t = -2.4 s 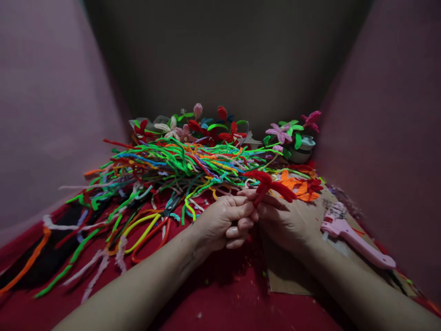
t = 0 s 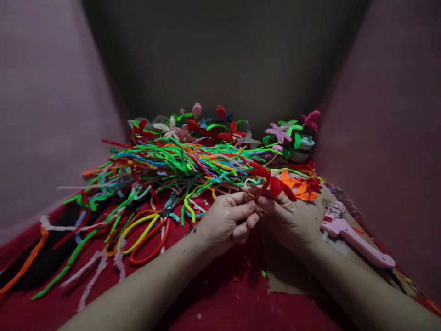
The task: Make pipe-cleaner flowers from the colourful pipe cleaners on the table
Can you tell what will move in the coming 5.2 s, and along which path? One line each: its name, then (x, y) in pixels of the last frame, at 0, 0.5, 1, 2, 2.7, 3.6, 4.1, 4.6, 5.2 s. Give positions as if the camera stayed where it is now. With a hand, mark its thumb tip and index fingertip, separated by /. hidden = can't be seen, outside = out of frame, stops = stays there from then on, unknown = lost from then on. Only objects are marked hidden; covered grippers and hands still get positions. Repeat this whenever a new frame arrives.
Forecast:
red pipe-cleaner flower on a wire stem: (271, 184) (268, 184) (265, 184) (261, 181) (265, 183) (265, 180) (265, 181) (262, 182) (252, 191)
left hand: (260, 203)/(259, 209) (258, 206)/(257, 212) (257, 206)/(257, 214) (257, 202)/(257, 211) (256, 205)/(258, 216) (256, 201)/(257, 208) (255, 202)/(254, 217) (259, 201)/(249, 198) (261, 203)/(259, 197)

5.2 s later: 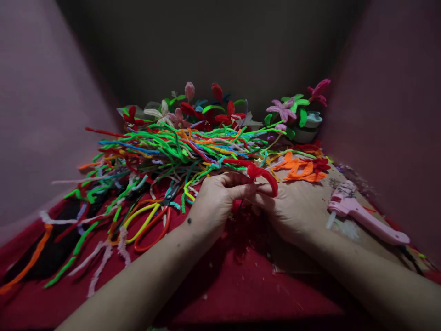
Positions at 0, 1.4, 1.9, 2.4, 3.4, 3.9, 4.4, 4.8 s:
left hand: (263, 185)/(261, 179) (261, 183)/(259, 176) (266, 187)/(257, 189) (266, 188)/(256, 185) (259, 188)/(255, 190) (263, 183)/(263, 177) (258, 191)/(255, 202) (263, 192)/(265, 196)
right hand: (242, 191)/(257, 209) (247, 192)/(246, 192) (238, 202)/(263, 214) (245, 194)/(235, 179) (246, 200)/(249, 223) (246, 193)/(245, 205) (245, 207)/(244, 217) (249, 205)/(255, 217)

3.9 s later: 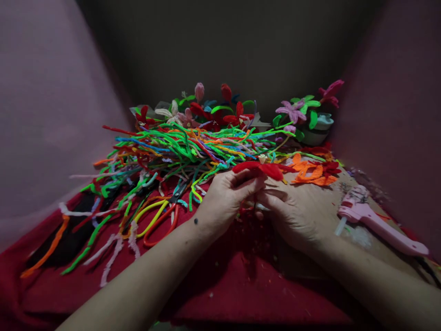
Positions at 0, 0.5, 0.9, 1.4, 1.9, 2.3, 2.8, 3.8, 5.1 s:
red pipe-cleaner flower on a wire stem: (259, 172) (257, 176) (260, 175) (256, 173) (262, 177) (261, 174) (259, 178) (257, 172) (268, 171)
left hand: (273, 184)/(273, 179) (267, 192)/(263, 203) (272, 194)/(274, 197) (264, 186)/(259, 192) (263, 185)/(256, 179) (267, 187)/(255, 182) (267, 187)/(264, 187) (268, 188)/(268, 183) (257, 180)/(254, 180)
right hand: (254, 194)/(253, 205) (253, 207)/(252, 217) (257, 205)/(263, 218) (254, 205)/(253, 212) (256, 202)/(254, 203) (256, 199)/(251, 200) (253, 202)/(252, 211) (257, 196)/(260, 214) (258, 201)/(253, 203)

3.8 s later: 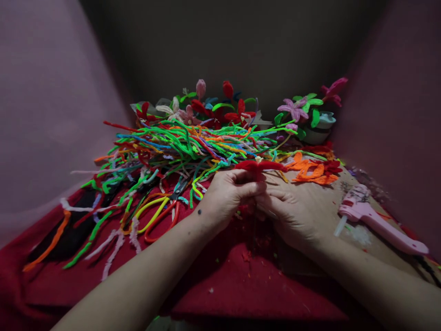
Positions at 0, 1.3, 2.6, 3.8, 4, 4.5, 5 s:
red pipe-cleaner flower on a wire stem: (258, 170) (270, 169) (286, 161) (302, 170) (306, 167) (303, 172) (303, 172)
left hand: (270, 185)/(269, 180) (259, 178)/(256, 177) (279, 204)/(271, 213) (258, 199)/(257, 209) (241, 165)/(246, 175) (210, 163)/(216, 155) (205, 173)/(216, 161)
right hand: (258, 193)/(261, 211) (260, 198)/(254, 200) (276, 187)/(264, 191) (308, 186)/(303, 181) (297, 191)/(288, 193) (271, 136)/(263, 140) (263, 128)/(260, 132)

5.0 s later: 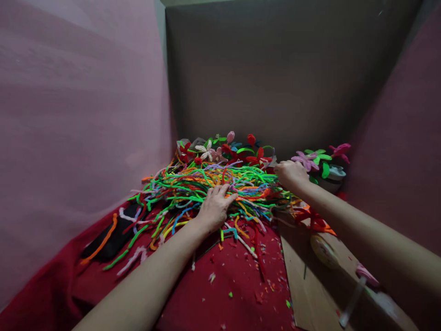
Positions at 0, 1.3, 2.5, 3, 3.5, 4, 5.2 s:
green pipe cleaner: hidden hidden (262, 149) (251, 184) (277, 202) (274, 210) (273, 212)
green pipe cleaner: hidden hidden (321, 180) (286, 206) (275, 211) (271, 221) (273, 245)
left hand: (227, 204)/(237, 195) (228, 204)/(237, 195) (261, 195)/(255, 175) (261, 187)/(252, 185) (271, 212)/(266, 208) (273, 224)/(268, 224) (264, 233)/(263, 228)
right hand: (279, 173)/(276, 175) (265, 174)/(266, 176) (289, 186)/(294, 187) (276, 215)/(273, 209) (272, 218)/(269, 217) (265, 225)/(266, 235) unknown

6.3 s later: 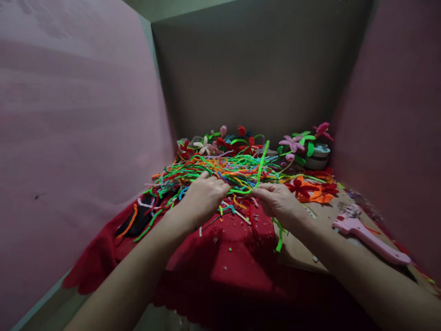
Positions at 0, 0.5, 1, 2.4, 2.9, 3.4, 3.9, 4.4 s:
green pipe cleaner: (257, 186) (263, 179) (255, 186) (243, 188) (239, 188) (233, 194) (232, 196) (233, 180)
green pipe cleaner: (254, 192) (257, 183) (251, 191) (249, 195) (247, 194) (239, 203) (237, 205) (236, 189)
left hand: (222, 194)/(225, 197) (229, 190)/(227, 184) (245, 186)/(251, 190) (244, 186)/(246, 180) (243, 189)/(243, 187) (228, 168)/(230, 176) (220, 155)/(221, 155) (235, 169)/(238, 173)
right hand: (251, 191)/(255, 200) (258, 182)/(268, 196) (253, 188)/(257, 202) (245, 198)/(245, 206) (245, 196)/(245, 206) (239, 212)/(241, 224) (237, 210)/(237, 220) (241, 195)/(245, 206)

